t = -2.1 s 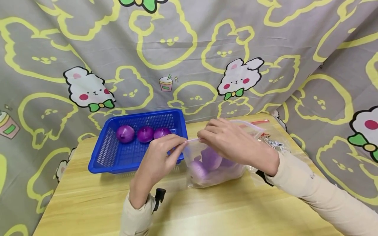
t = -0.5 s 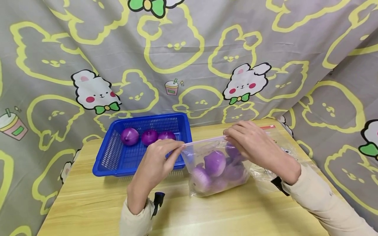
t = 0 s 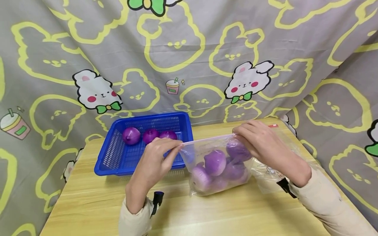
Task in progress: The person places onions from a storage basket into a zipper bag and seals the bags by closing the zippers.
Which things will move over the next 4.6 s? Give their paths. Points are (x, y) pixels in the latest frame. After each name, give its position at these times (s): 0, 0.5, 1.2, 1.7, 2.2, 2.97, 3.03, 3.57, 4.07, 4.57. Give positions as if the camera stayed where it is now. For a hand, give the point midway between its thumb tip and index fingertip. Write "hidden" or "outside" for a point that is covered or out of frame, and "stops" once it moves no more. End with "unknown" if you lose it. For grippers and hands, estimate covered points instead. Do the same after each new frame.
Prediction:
clear zipper bag of onions with lilac zipper: (219, 166) (214, 164) (215, 160) (215, 156) (232, 171) (237, 177) (239, 176) (263, 174) stops
printed zipper bag with red zipper: (273, 160) (273, 160) (273, 160) (284, 155) (288, 150) (271, 147) (273, 151) (255, 161) (232, 157) (271, 169)
left hand: (183, 148) (181, 146) (175, 144) (173, 150) (203, 184) (232, 216) (234, 212) (200, 133) (218, 153) (204, 149)
right hand: (236, 136) (249, 133) (265, 132) (263, 165) (278, 158) (270, 147) (270, 148) (264, 161) (234, 164) (261, 141)

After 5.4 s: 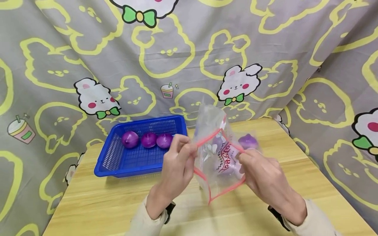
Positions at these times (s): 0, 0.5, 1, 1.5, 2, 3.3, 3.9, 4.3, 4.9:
printed zipper bag with red zipper: (217, 152) (217, 151) (218, 136) (218, 144) (211, 146) stops
left hand: (196, 149) (196, 146) (191, 143) (202, 156) (208, 166) (178, 147) (172, 141) (170, 142) (170, 145)
right hand: (241, 157) (234, 153) (252, 141) (237, 136) (220, 136) (219, 134) (220, 136) stops

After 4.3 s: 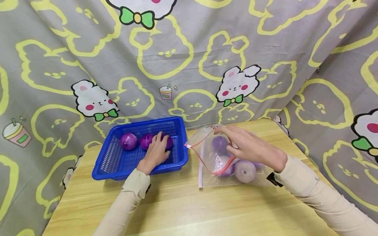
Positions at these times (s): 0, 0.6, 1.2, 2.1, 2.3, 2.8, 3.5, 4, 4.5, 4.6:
purple onion: (165, 142) (168, 146) (165, 146) (165, 143) (166, 143) (172, 148) (198, 162) (213, 159) stops
left hand: (168, 144) (169, 147) (166, 146) (165, 145) (165, 146) (173, 153) (201, 167) (214, 166) stops
right hand: (221, 139) (222, 137) (221, 135) (223, 134) (225, 132) (223, 130) (221, 132) (220, 135) stops

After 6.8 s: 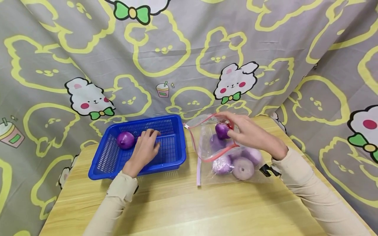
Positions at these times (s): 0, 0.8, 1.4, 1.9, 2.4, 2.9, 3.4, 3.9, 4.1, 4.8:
dark purple onion: (145, 140) (146, 140) (149, 143) (152, 146) (152, 139) (162, 134) (173, 132) (193, 138) (201, 140) (211, 142)
left hand: (159, 139) (147, 141) (148, 143) (149, 146) (152, 139) (161, 136) (172, 137) (194, 149) (203, 151) (211, 151)
right hand: (222, 123) (229, 120) (234, 123) (233, 122) (233, 123) (232, 123) (231, 125) (230, 125) stops

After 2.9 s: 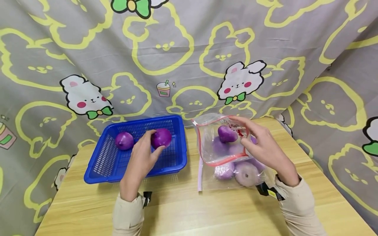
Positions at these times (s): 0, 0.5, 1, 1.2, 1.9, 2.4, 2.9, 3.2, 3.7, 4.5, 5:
dark purple onion: (161, 138) (173, 138) (196, 151) (205, 152) (215, 151) (226, 143) (230, 144) stops
left hand: (160, 139) (173, 141) (196, 157) (205, 159) (214, 157) (204, 154) (182, 144) (170, 146) (150, 142) (128, 140) (128, 144)

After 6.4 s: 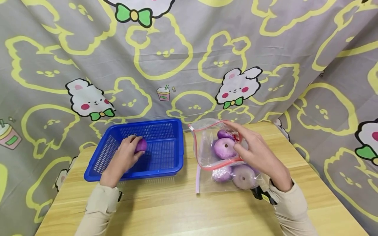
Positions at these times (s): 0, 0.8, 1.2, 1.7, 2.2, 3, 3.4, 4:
printed zipper bag with red zipper: (216, 144) (216, 143) (215, 144) (214, 144) (214, 143) (215, 148) (219, 158) (226, 154)
dark purple onion: (225, 148) (225, 148) (224, 148) (223, 147) (222, 145) (225, 147) (228, 153) (233, 150)
light purple onion: (139, 145) (153, 136) (159, 138) (171, 136) (190, 136) (211, 147) (215, 156) (224, 152)
left hand: (142, 145) (155, 136) (162, 138) (173, 142) (195, 150) (200, 149) (192, 148) (190, 140)
right hand: (231, 133) (230, 133) (230, 133) (229, 134) (228, 134) (227, 136) (232, 141) (258, 170)

